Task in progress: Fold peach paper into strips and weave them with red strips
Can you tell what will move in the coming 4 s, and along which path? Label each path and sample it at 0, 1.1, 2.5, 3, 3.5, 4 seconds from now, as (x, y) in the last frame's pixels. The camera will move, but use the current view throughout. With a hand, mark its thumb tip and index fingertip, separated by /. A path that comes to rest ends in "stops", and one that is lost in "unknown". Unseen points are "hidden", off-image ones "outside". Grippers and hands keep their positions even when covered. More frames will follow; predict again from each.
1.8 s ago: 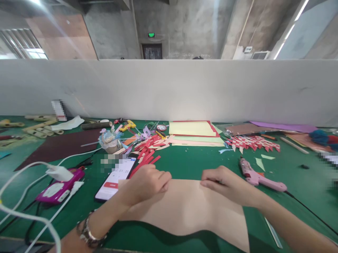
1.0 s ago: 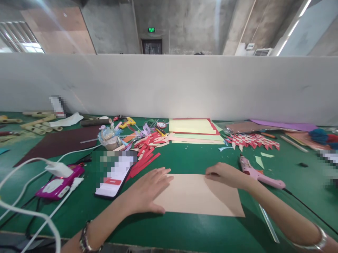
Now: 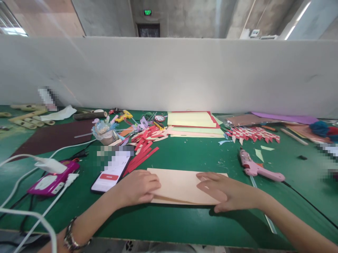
peach paper sheet: (182, 187) (183, 192) (187, 183) stops
right hand: (217, 216)/(199, 187) outside/(189, 203) (209, 194)/(209, 196) (204, 188)/(208, 198) (204, 189)/(207, 195) (204, 189)/(206, 194)

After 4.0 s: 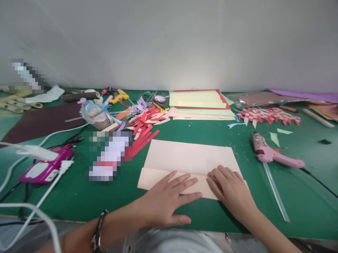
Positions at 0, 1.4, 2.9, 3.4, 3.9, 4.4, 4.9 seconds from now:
left hand: (193, 225)/(203, 196) (160, 234)/(179, 195) (161, 230)/(175, 189) (174, 225)/(177, 187) unknown
right hand: (210, 177)/(212, 182) (211, 177)/(211, 181) (209, 169)/(209, 173) (210, 169)/(210, 173) (216, 169)/(218, 173) (224, 166)/(225, 172) (223, 166)/(225, 172)

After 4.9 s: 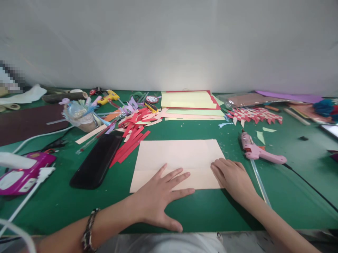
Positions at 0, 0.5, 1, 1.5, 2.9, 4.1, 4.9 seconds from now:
peach paper sheet: (179, 164) (180, 165) (182, 165) (181, 164) (182, 160) (163, 175) (168, 169)
right hand: (214, 166)/(215, 172) (213, 166)/(215, 171) (185, 221)/(174, 190) (232, 213)/(221, 185) (216, 175)/(208, 177) (234, 148)/(231, 157) (191, 148)/(191, 157)

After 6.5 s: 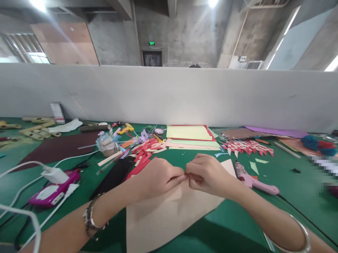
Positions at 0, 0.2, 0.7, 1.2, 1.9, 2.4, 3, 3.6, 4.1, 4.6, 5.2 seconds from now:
peach paper sheet: (172, 204) (167, 204) (163, 185) (179, 190) (179, 164) (180, 180) (180, 176) (183, 178) stops
left hand: (185, 176)/(173, 186) (175, 175)/(163, 188) (164, 169)/(153, 179) (172, 169)/(166, 178) (140, 158)/(146, 153) (166, 194)/(167, 180) (166, 194)/(167, 198) (165, 198)/(161, 203) (164, 196)/(156, 200) (164, 191)/(155, 199) (158, 190)/(150, 198)
right hand: (194, 175)/(196, 182) (205, 171)/(207, 178) (211, 166)/(208, 168) (190, 173)/(197, 184) (212, 183)/(206, 185) (196, 200)/(191, 189) (206, 189)/(201, 193) (193, 199)/(191, 203) (191, 193)/(194, 198) stops

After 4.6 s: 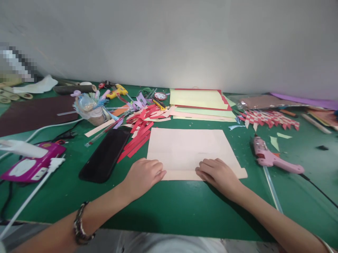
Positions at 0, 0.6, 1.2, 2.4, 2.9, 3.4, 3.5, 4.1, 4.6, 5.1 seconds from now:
left hand: (166, 169)/(155, 177) (159, 167)/(149, 175) (179, 200)/(188, 178) (169, 184)/(172, 171) (166, 173)/(158, 180) (162, 171)/(153, 179) (162, 171)/(153, 179) (166, 188)/(174, 177) (170, 216)/(180, 181) (162, 218)/(173, 180)
right hand: (199, 171)/(200, 176) (199, 170)/(201, 176) (198, 171)/(201, 175) (198, 172)/(198, 175) (184, 174)/(187, 176) (187, 171)/(188, 175) (187, 170)/(189, 175) (187, 170)/(188, 175) (186, 171)/(188, 175) (174, 175)/(178, 169)

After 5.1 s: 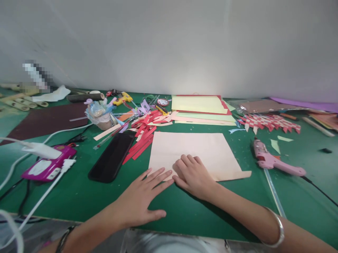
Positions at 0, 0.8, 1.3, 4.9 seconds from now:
peach paper sheet: (191, 155) (190, 156) (188, 156) (196, 160)
left hand: (165, 216)/(175, 180) (163, 209)/(175, 181) (210, 220)/(217, 181) (182, 133)/(184, 126)

